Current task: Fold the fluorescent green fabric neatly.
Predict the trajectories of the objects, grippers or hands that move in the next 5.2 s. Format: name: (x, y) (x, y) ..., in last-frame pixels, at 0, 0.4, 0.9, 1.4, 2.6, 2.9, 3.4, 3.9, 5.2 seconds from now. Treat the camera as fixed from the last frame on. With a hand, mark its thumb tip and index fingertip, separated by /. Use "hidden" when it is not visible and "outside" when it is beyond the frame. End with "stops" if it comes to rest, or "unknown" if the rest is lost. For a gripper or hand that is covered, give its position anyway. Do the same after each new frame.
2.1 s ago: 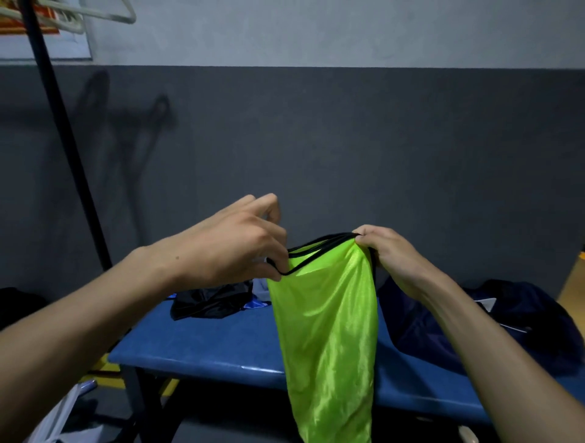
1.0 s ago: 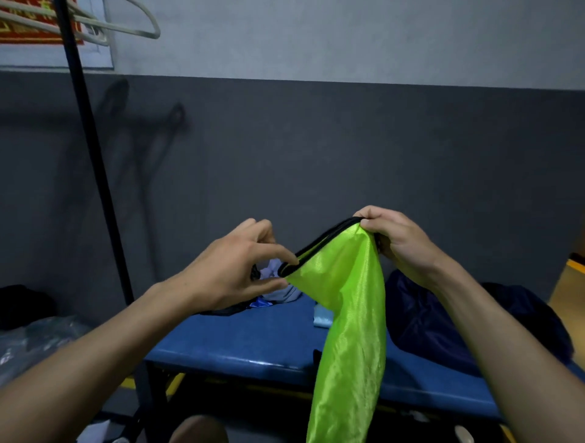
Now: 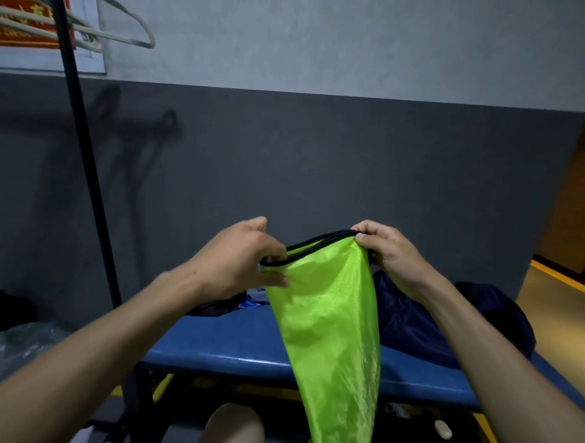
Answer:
fluorescent green sports bib with black trim: (333, 347) (310, 332) (341, 345) (361, 348) (273, 343) (292, 330) (269, 325) (274, 323) (268, 319)
left hand: (290, 286)/(266, 271) (333, 217)/(296, 219) (331, 206)/(307, 194) (387, 233)/(356, 249) (232, 321)/(229, 314) (286, 326)/(286, 325) (344, 371)/(340, 359) (352, 333)/(349, 320) (333, 274)/(333, 279)
right hand: (355, 237)/(349, 242) (369, 245)/(365, 250) (376, 218)/(370, 223) (403, 251)/(400, 254) (230, 290)/(227, 281) (327, 302)/(325, 299) (369, 362)/(364, 353) (375, 312)/(374, 322) (388, 327)/(381, 319)

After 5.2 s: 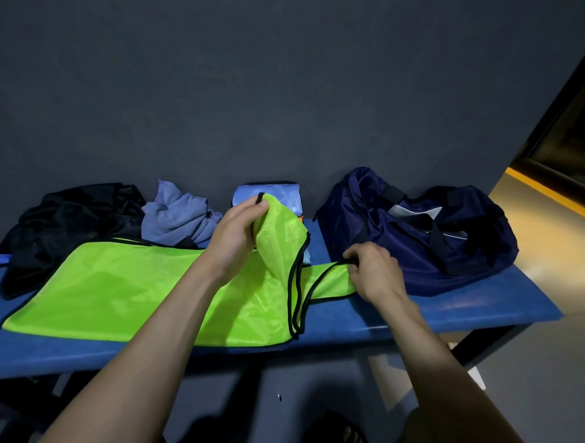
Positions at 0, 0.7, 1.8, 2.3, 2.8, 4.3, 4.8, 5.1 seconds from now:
fluorescent green sports bib with black trim: (169, 290) (169, 289) (174, 290) (182, 289) (185, 289) (236, 309) (219, 308) (216, 305)
left hand: (271, 205)/(272, 215) (299, 224)/(292, 239) (319, 239)/(311, 252) (324, 224)/(319, 237) (324, 231)/(327, 230) (239, 324)/(241, 289) (237, 259)/(224, 270) (229, 243)/(227, 252)
right hand: (355, 264)/(345, 252) (322, 242)/(325, 211) (339, 245)/(338, 247) (346, 263)/(338, 247) (353, 256)/(349, 248) (356, 235)/(359, 256) (339, 231)/(340, 250) (334, 228)/(337, 247)

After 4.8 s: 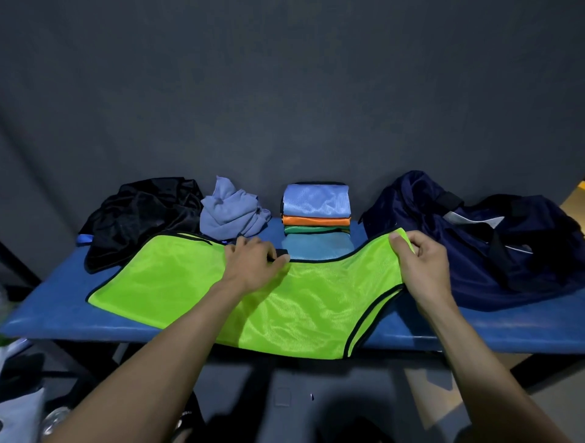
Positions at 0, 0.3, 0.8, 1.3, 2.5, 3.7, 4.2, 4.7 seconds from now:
fluorescent green sports bib with black trim: (270, 300) (267, 296) (266, 295) (265, 294) (261, 302) (254, 301) stops
left hand: (287, 254)/(274, 264) (281, 239)/(278, 247) (286, 257)/(282, 223) (282, 257)/(276, 248) (226, 286)/(208, 256) (217, 284)/(214, 278) (217, 252)/(206, 255) (213, 238)/(207, 241)
right hand: (394, 234)/(394, 253) (389, 231)/(390, 250) (393, 231)/(395, 251) (402, 231)/(403, 251) (404, 231)/(404, 250) (389, 231)/(388, 244) stops

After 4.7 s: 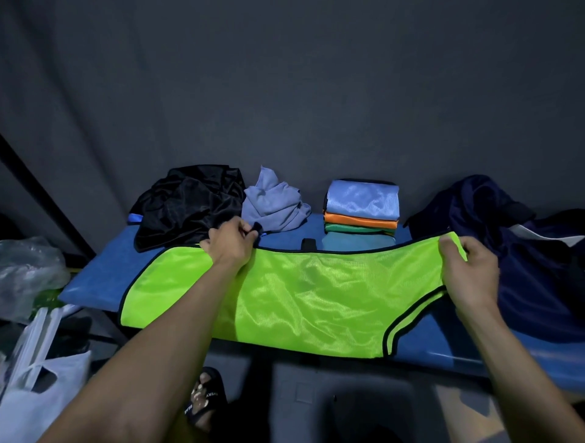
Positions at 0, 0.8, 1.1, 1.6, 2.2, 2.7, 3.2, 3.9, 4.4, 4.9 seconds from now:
fluorescent green sports bib with black trim: (288, 297) (305, 311) (258, 300) (231, 301) (236, 293) (237, 294) (234, 295) stops
left hand: (254, 229)/(248, 232) (320, 305)/(327, 274) (228, 281)/(229, 268) (175, 233)/(184, 245) (164, 239)/(172, 249) (164, 239)/(163, 245) (166, 242)/(166, 253) (165, 242)/(169, 251) (163, 243)/(160, 248) (163, 241)/(154, 245)
right hand: (446, 236)/(445, 255) (439, 222)/(436, 224) (299, 186)/(300, 188) (181, 235)/(189, 230) (296, 261)/(294, 258) (308, 248)/(305, 249) (309, 247)/(302, 246) (309, 255)/(299, 250) (311, 246)/(302, 245) (284, 262)/(306, 250)

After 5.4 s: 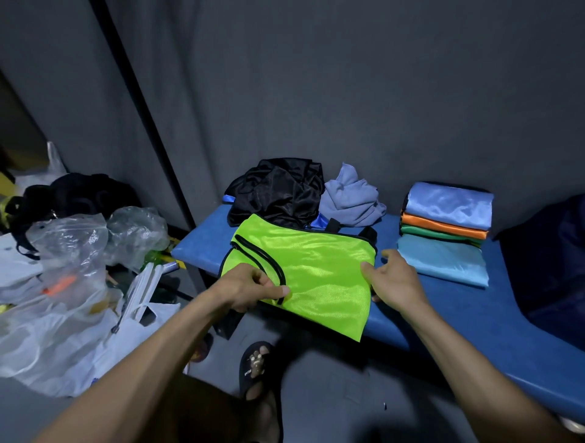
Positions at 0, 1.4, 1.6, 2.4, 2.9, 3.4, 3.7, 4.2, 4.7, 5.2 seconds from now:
fluorescent green sports bib with black trim: (306, 272) (308, 273) (306, 271) (312, 277) (318, 279) (321, 279) (343, 276) (312, 275) (292, 277) (291, 271)
left hand: (291, 289)/(271, 296) (247, 234)/(234, 249) (239, 223)/(234, 235) (285, 246)/(282, 247) (260, 228)/(253, 231) (322, 241)/(315, 230) (346, 284)/(334, 245) (287, 222)/(292, 239) (280, 228)/(279, 234) (271, 222)/(274, 223)
right hand: (363, 262)/(380, 254) (362, 257)/(382, 273) (361, 258)/(381, 272) (356, 268)/(373, 272) (363, 263)/(378, 273) (371, 262)/(378, 278) (391, 249)/(395, 263) (335, 234)/(334, 229) (276, 272)/(276, 239) (300, 320)/(303, 295)

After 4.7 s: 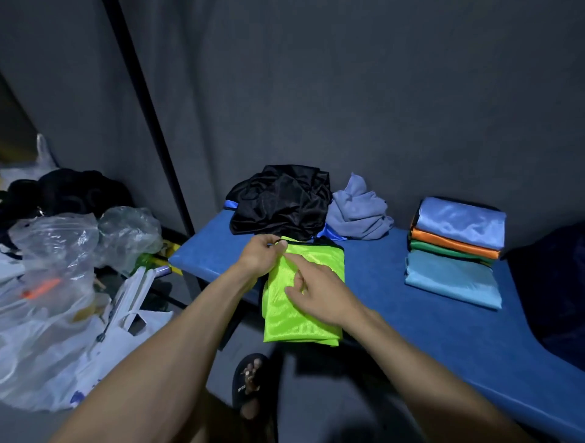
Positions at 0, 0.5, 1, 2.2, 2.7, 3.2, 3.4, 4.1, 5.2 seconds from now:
fluorescent green sports bib with black trim: (300, 292) (299, 286) (303, 285) (302, 283) (303, 284) (309, 275) (326, 267) (336, 262) (345, 261)
left hand: (287, 239)/(286, 245) (278, 232)/(281, 234) (279, 223)/(274, 238) (273, 310)/(267, 319) (271, 304)/(260, 304) (269, 301)/(285, 288) (298, 251)/(298, 249) (314, 224)/(316, 236) (313, 278)/(308, 281)
right hand: (285, 287)/(284, 251) (309, 340)/(312, 313) (318, 337)/(316, 314) (335, 337)/(322, 327) (322, 355)/(320, 332) (337, 308)/(333, 296) (355, 267)/(360, 255) (353, 274)/(363, 262) (336, 282)/(349, 289)

